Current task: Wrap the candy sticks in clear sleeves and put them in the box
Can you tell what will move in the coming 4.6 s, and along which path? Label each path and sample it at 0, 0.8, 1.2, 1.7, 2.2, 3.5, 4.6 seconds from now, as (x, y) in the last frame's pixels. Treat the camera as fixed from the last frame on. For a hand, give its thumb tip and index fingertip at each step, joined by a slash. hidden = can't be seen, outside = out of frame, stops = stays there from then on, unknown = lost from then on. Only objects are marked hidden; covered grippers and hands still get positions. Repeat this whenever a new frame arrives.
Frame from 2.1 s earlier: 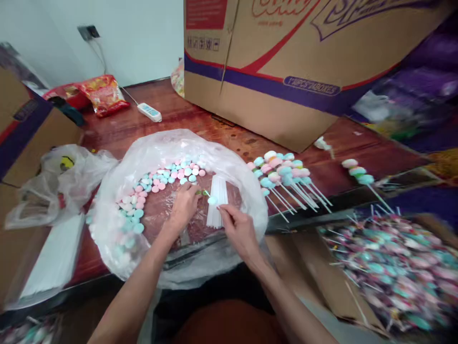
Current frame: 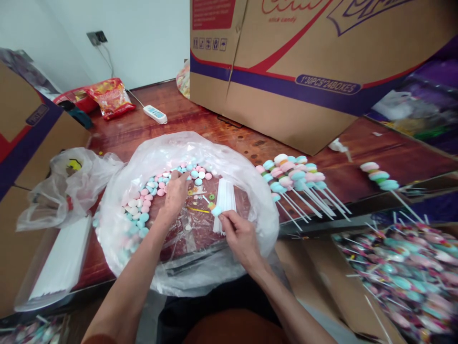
marshmallow candy stick: (215, 210) (213, 212) (208, 217) (207, 218) (209, 215) (221, 207) (203, 215)
pink and blue marshmallow: hidden (192, 192) (192, 199) (199, 205) (205, 210) hidden hidden
left hand: (188, 181)/(193, 178) (197, 196)/(193, 189) (197, 204)/(197, 194) (198, 211)/(203, 199) (205, 218)/(209, 207) (184, 195)/(188, 193) (191, 206)/(188, 201)
right hand: (221, 217)/(221, 226) (220, 219)/(217, 226) (216, 223)/(211, 231) (214, 225)/(213, 235) (211, 220)/(211, 233) (227, 217)/(224, 223) (214, 224)/(209, 229)

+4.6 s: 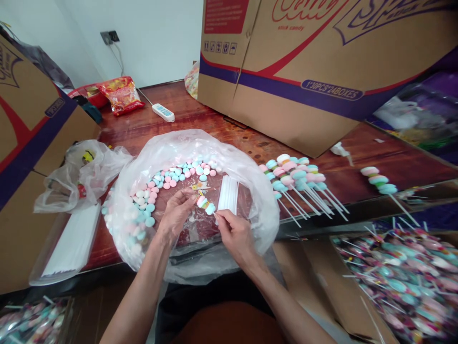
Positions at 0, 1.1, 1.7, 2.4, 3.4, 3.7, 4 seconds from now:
marshmallow candy stick: (208, 206) (223, 199) (221, 200) (214, 203) stops
pink and blue marshmallow: hidden hidden (198, 168) (200, 185) (206, 194) (208, 195) hidden
left hand: (198, 197)/(194, 193) (197, 174)/(204, 166) (198, 171)/(202, 167) (203, 190)/(202, 181) (203, 197)/(207, 191) (205, 197)/(208, 193) (204, 196)/(201, 190)
right hand: (218, 215)/(213, 220) (231, 209)/(226, 215) (229, 210)/(225, 215) (224, 212)/(219, 217) (219, 215)/(215, 222) (220, 212)/(215, 220) (224, 214)/(218, 222)

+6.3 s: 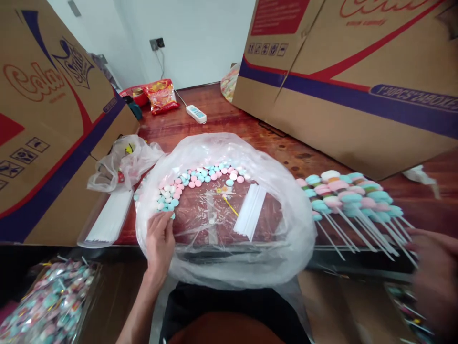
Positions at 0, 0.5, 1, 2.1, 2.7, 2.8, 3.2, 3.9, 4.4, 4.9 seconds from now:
marshmallow candy stick: hidden hidden hidden hidden hidden hidden (261, 218) (227, 208) (216, 217) (203, 220)
large clear plastic bag of marshmallows: (223, 208) (219, 207) (219, 207) (208, 204) (215, 207) stops
left hand: (171, 219)/(175, 213) (154, 232)/(159, 225) (152, 243)/(153, 236) (134, 237)/(134, 233) (197, 213)/(203, 214) (197, 214)/(204, 212) (192, 187)/(198, 188) (195, 199)/(202, 196) (193, 210)/(201, 203) (196, 206)/(194, 203)

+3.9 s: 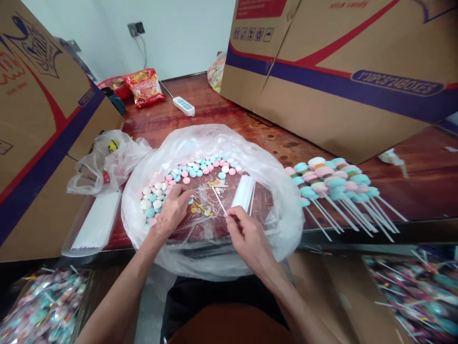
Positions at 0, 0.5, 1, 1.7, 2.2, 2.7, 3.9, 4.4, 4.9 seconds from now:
marshmallow candy stick: (220, 203) (209, 212) (197, 217) (194, 217) (202, 210) (202, 222) (206, 225) (210, 213) (210, 213)
left hand: (187, 195)/(194, 192) (186, 207)/(194, 199) (189, 203)/(187, 199) (186, 207)/(189, 202) (191, 210)/(196, 202) (189, 211)/(190, 206) (203, 220)/(198, 212) (185, 179)/(189, 178) (189, 176)/(198, 174)
right hand: (229, 218)/(225, 220) (218, 225)/(214, 228) (207, 231)/(200, 229) (201, 228)/(192, 226) (208, 222)/(200, 221) (210, 234)/(201, 233) (212, 229)/(208, 239) (217, 221)/(215, 232) (216, 221)/(214, 231)

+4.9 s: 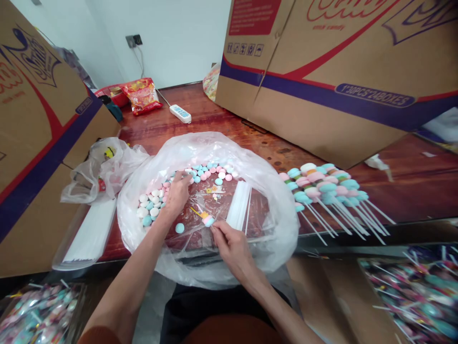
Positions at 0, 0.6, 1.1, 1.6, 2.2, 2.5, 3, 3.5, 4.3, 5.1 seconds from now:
marshmallow candy stick: (208, 220) (211, 216) (208, 218) (212, 212) (227, 207) (226, 207) (225, 207) (214, 214) (213, 218) (211, 213)
pink and blue marshmallow: (190, 180) (199, 196) (201, 203) (210, 206) hidden hidden hidden hidden hidden hidden
yellow candy ring: hidden hidden hidden hidden hidden (213, 188) (212, 188) (204, 200) (207, 210) hidden
left hand: (187, 182)/(196, 179) (203, 200)/(199, 193) (200, 207)/(204, 199) (204, 211)/(213, 201) (206, 190)/(212, 189) (210, 186)/(216, 189) (212, 191)/(215, 185) (207, 201)/(205, 196) (210, 212)/(209, 211) (179, 184)/(183, 182)
right hand: (214, 228)/(212, 237) (216, 224)/(216, 236) (213, 225)/(213, 235) (215, 218)/(216, 229) (230, 216)/(231, 228) (230, 216)/(230, 229) (229, 217)/(227, 227) (220, 224)/(219, 234) (217, 224)/(217, 236) (217, 222)/(218, 235)

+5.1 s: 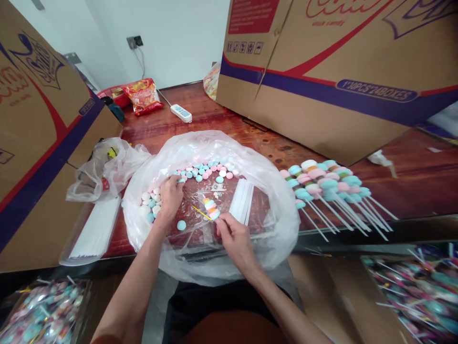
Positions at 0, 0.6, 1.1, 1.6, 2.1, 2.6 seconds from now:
pink and blue marshmallow: hidden hidden (196, 194) (199, 196) (202, 199) (207, 202)
left hand: (181, 183)/(185, 180) (182, 184)/(187, 177) (200, 199)/(197, 191) (198, 201)/(201, 192) (199, 201)/(203, 195) (206, 205)/(208, 200)

